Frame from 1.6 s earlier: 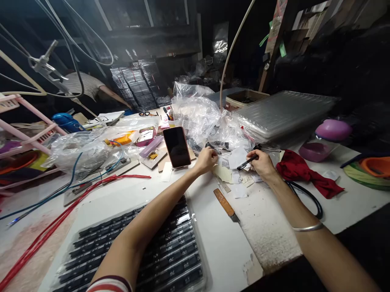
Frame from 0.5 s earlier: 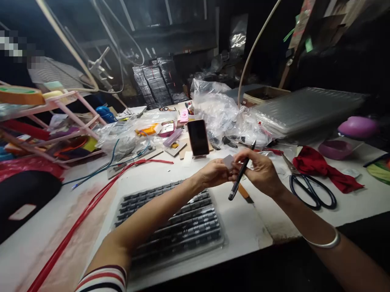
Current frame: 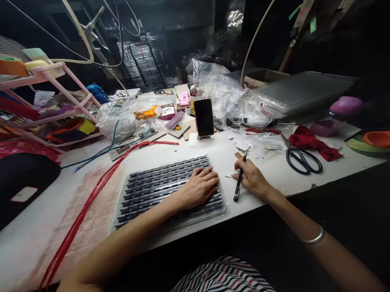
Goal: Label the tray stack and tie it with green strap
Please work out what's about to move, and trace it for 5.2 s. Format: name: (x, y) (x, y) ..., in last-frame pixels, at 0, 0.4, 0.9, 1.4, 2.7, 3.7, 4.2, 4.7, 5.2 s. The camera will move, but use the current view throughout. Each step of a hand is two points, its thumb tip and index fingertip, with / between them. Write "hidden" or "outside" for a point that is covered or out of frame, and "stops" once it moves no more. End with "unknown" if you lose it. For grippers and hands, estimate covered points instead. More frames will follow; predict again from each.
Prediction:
black pen: (240, 177) (239, 181) (236, 179) (231, 179) (277, 160) (244, 193) (252, 175) (252, 179) (244, 165)
small white paper label: (227, 178) (227, 176) (229, 173) (227, 171) (226, 176) (223, 179) (224, 178) (223, 173) (220, 174)
left hand: (218, 189)/(222, 185) (224, 176)/(225, 172) (225, 175)/(225, 172) (222, 177)/(227, 175) (226, 202)/(223, 182) (234, 214)/(230, 185) (224, 195)/(222, 181) (225, 195)/(220, 177) (224, 197)/(220, 176)
right hand: (234, 174)/(236, 171) (231, 176)/(234, 174) (231, 171)/(233, 170) (230, 171)/(229, 170) (253, 155)/(240, 162) (226, 178)/(223, 174) (234, 163)/(228, 160) (230, 169)/(224, 166) (221, 168)/(225, 170)

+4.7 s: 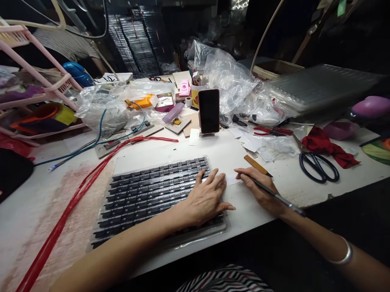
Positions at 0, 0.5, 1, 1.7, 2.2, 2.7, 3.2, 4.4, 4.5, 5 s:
black pen: (271, 192) (259, 173) (260, 177) (259, 179) (260, 180) (260, 180) (261, 178) (263, 181) stops
right hand: (242, 177)/(234, 172) (231, 174)/(235, 178) (233, 175)/(237, 181) (232, 176)/(237, 183) (233, 175)/(239, 182) (233, 176)/(239, 182) stops

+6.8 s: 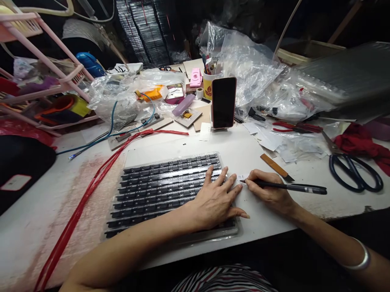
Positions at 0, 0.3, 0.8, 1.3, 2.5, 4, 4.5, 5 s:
right hand: (247, 181)/(252, 189) (247, 181)/(253, 189) (247, 182)/(254, 190) (250, 179)/(256, 187) (251, 178)/(256, 187) stops

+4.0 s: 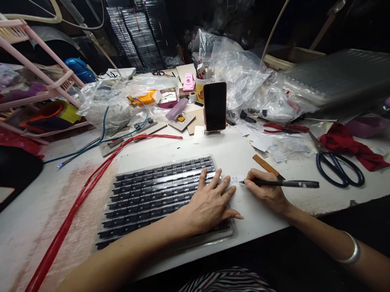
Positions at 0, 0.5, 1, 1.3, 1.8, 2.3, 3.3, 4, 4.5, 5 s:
black pen: (280, 183) (278, 185) (279, 183) (281, 182) (281, 182) (282, 182) (286, 189) (277, 189) (277, 190) (283, 187)
right hand: (246, 178)/(253, 187) (246, 179)/(250, 188) (246, 180)/(251, 188) (247, 177)/(251, 185) (248, 179)/(253, 186) (249, 177)/(253, 184) (250, 179)/(249, 177) (243, 186)/(246, 193) (243, 188)/(248, 195) (247, 183)/(252, 190)

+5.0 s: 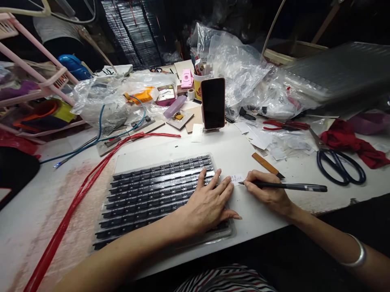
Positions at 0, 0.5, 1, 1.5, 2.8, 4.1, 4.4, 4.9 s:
black pen: (283, 186) (279, 185) (279, 186) (280, 186) (283, 184) (286, 180) (286, 181) (259, 145)
right hand: (246, 182)/(251, 189) (244, 183)/(249, 190) (244, 183)/(251, 191) (247, 182)/(253, 190) (249, 180)/(255, 188) (252, 179)/(260, 186) (251, 179)/(258, 186) (255, 152)/(267, 158)

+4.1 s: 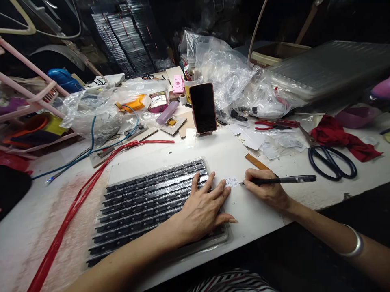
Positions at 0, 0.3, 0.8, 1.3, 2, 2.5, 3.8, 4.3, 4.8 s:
black pen: (278, 180) (278, 181) (251, 146) (256, 147) stops
small white paper label: (232, 182) (232, 182) (233, 182) (230, 183) (217, 192) (220, 190) (202, 199) (288, 287) outside
plastic tray of black parts: (158, 211) (158, 211) (158, 211) (158, 211) (169, 216) (170, 212) (170, 207) (232, 244) (310, 276)
clear plastic tray lid: (158, 209) (158, 209) (158, 209) (158, 209) (168, 212) (156, 190) (170, 205) (233, 242) (311, 274)
left hand: (237, 222)/(232, 190) (237, 222)/(232, 190) (238, 223)/(232, 190) (178, 241)/(173, 200) (131, 280)/(112, 247) outside/(87, 253) (113, 226)/(108, 212) (184, 205)/(189, 187) outside/(290, 269)
right hand: (245, 181)/(253, 188) (244, 181)/(251, 188) (247, 154)/(260, 158) (231, 180)/(236, 182) (217, 197)/(223, 197) (223, 201)/(223, 193) (212, 188)/(204, 175) outside/(325, 268) outside

